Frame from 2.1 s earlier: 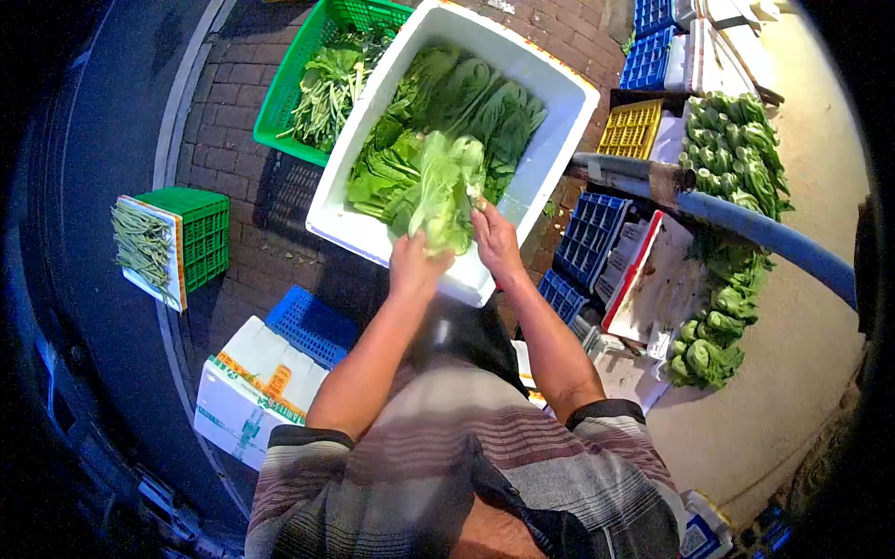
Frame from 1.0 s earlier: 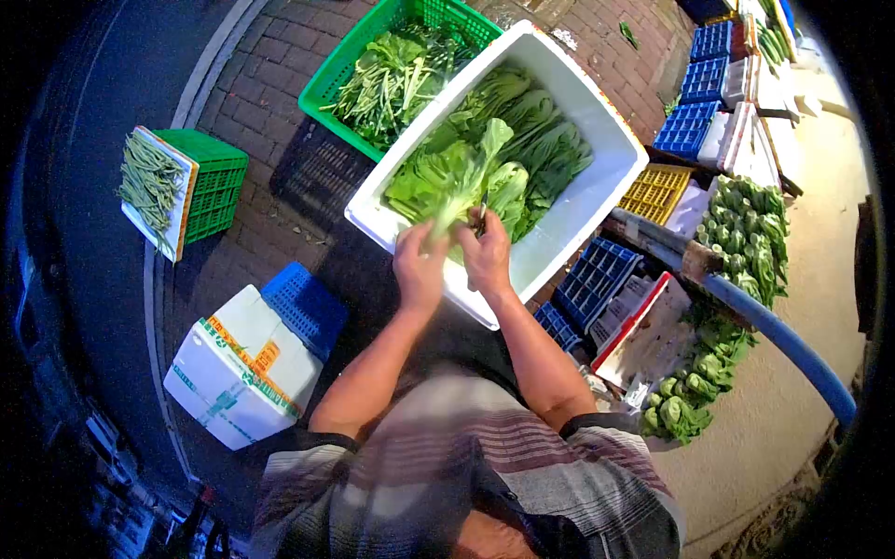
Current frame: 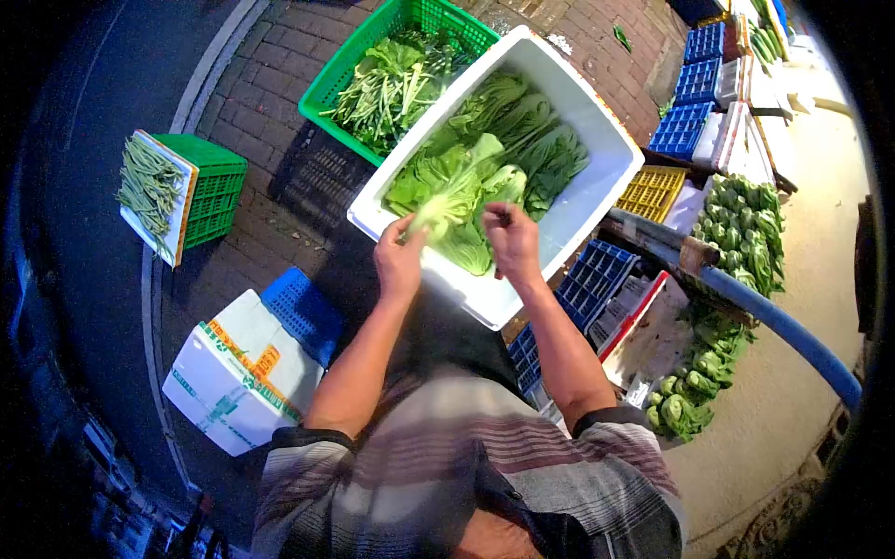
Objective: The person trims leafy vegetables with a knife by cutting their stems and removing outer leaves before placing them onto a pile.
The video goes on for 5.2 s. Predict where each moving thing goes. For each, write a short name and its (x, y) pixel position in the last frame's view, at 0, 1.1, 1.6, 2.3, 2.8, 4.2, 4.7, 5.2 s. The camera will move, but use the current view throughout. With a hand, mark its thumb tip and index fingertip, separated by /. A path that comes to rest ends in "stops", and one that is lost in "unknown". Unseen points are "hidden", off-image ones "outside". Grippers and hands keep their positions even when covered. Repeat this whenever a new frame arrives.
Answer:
knife with red and black handle: (499, 263) (475, 260) (464, 212) (410, 202) (383, 191) (615, 412) (665, 407) (652, 398)
pale green bok choy: (450, 196) (443, 208) (419, 200) (396, 201) (373, 197) (650, 379) (690, 406) (677, 411)
left hand: (424, 229)/(414, 218) (456, 244)/(432, 199) (435, 225)/(394, 177) (413, 221)/(375, 159) (375, 214)/(349, 154) (573, 287)/(565, 287) (512, 271)/(505, 270) (511, 281)/(498, 271)
right hand: (487, 222)/(486, 215) (467, 231)/(462, 218) (461, 221)/(463, 192) (403, 220)/(411, 198) (383, 195)/(378, 178) (645, 395)/(641, 395) (690, 403)/(684, 406) (671, 386)/(666, 384)

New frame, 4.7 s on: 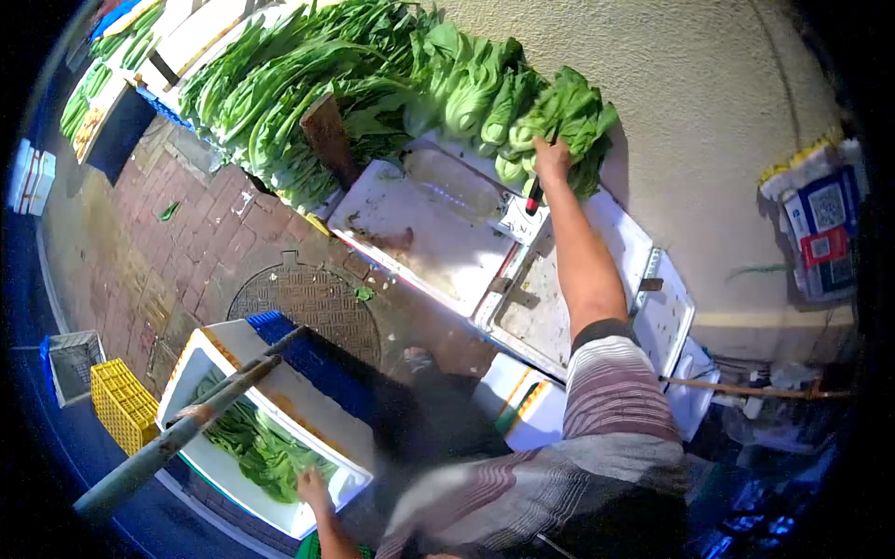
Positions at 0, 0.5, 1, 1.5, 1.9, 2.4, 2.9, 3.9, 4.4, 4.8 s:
knife with red and black handle: (537, 189) (503, 242) (441, 452) (452, 462) (311, 478) (225, 551) outside outside outside (220, 558)
pale green bok choy: (548, 123) (558, 143) stops
large bok choy: (276, 424) (276, 424) (276, 424) (274, 420) (267, 475) (237, 543) (243, 558) outside outside outside
left hand: (312, 468)/(314, 468) (316, 475)/(316, 474) (289, 453)/(282, 459) (271, 419)/(257, 430) (263, 474)/(241, 479) (242, 554)/(211, 535) outside/(216, 546) outside outside outside
right hand: (532, 138)/(543, 143) (482, 210)/(483, 214) (395, 438)/(401, 431) (424, 448)/(430, 444) (309, 483)/(308, 471) (233, 554)/(203, 538) outside/(207, 554) outside outside outside/(220, 554)

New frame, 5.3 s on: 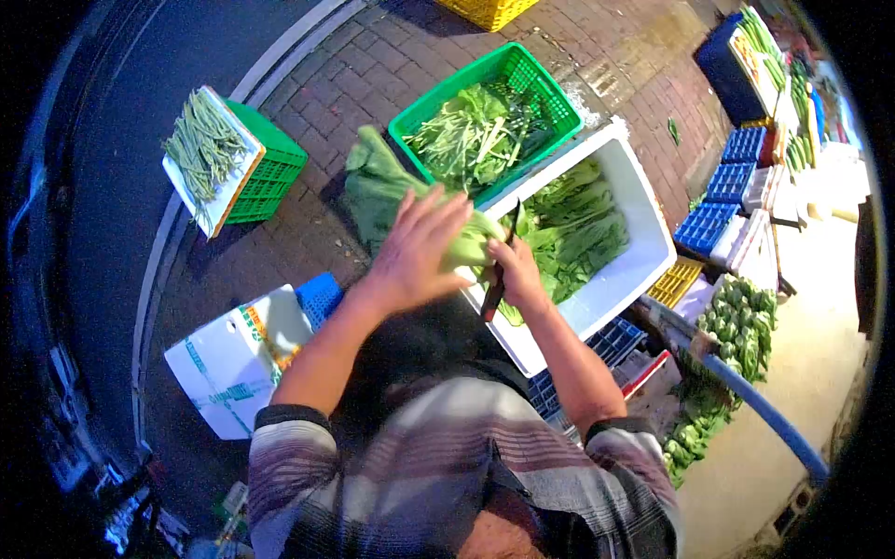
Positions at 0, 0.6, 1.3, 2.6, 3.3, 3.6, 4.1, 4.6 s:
knife with red and black handle: (501, 266) (500, 315) (535, 304) (584, 455) (643, 493) (646, 477) (639, 471) (616, 462)
large bok choy: (420, 212) (462, 228) (440, 228) (606, 387) (661, 496) (662, 486) (658, 484) (655, 478)
outer bok choy leaf: hidden (514, 213) (574, 224) hidden hidden hidden hidden hidden
left hand: (460, 272)/(463, 214) (450, 263)/(444, 241) (418, 229)/(434, 220) (607, 408)/(604, 389) (602, 346)/(588, 339) (574, 325)/(557, 317) (575, 320)/(557, 311) (571, 327)/(558, 318)
right hand: (490, 243)/(482, 227) (493, 299)/(490, 295) (531, 288)/(524, 281) (603, 426)/(595, 414) (661, 498)/(656, 494) (672, 477)/(657, 477) (664, 476)/(647, 483) (643, 459)/(633, 449)

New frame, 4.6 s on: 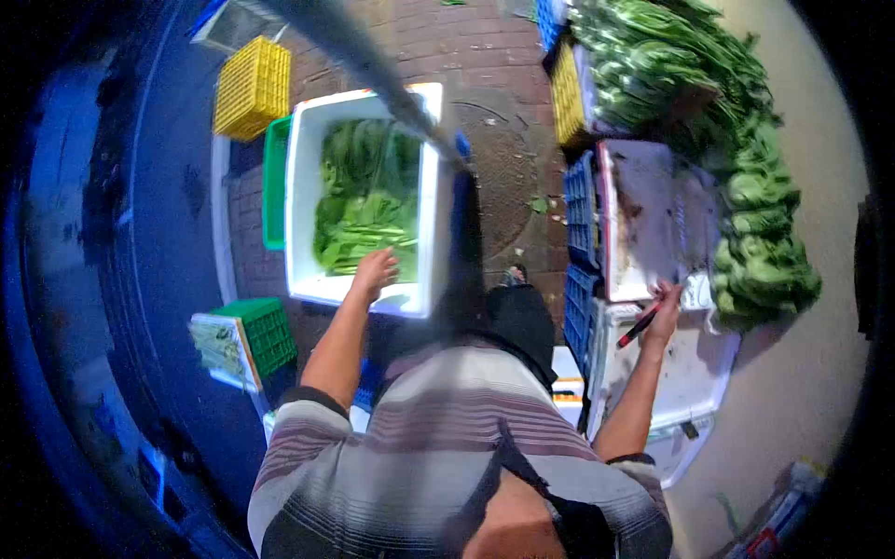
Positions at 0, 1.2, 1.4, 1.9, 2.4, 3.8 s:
knife with red and black handle: (643, 321) (497, 360) (473, 343) (347, 256) (328, 259) hidden
small bok choy: (392, 261) (409, 261) (366, 251) (314, 247) (304, 233) (316, 235)
left hand: (388, 249)/(389, 251) (392, 255)/(389, 260) (353, 244)/(349, 246) (296, 252)/(306, 242) (287, 242)/(305, 232) (295, 242)/(312, 231)
right hand: (679, 287)/(658, 284) (489, 323)/(492, 327) (463, 305)/(466, 307) (331, 249)/(337, 229) (312, 246)/(322, 237) (301, 263)/(302, 234)

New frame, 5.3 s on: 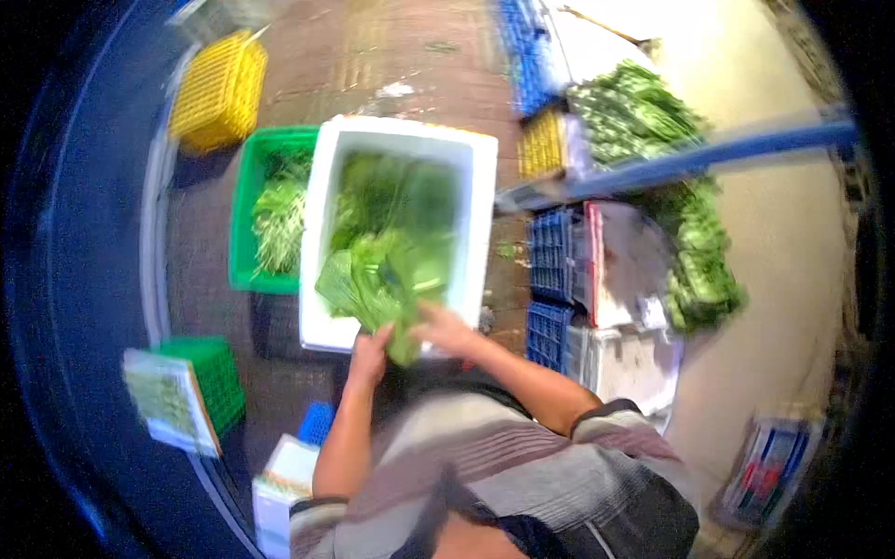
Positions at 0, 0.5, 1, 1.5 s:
knife with red and black handle: hidden (609, 354) (703, 298) (707, 302)
small bok choy: (380, 291) (616, 300) (717, 264) (701, 260)
left hand: (389, 326)/(389, 319) (573, 310)/(564, 299) (449, 304)/(436, 307) (437, 307)/(430, 310)
right hand: (411, 330)/(419, 308) (625, 322)/(616, 317) (720, 264)/(717, 280) (720, 260)/(716, 276)

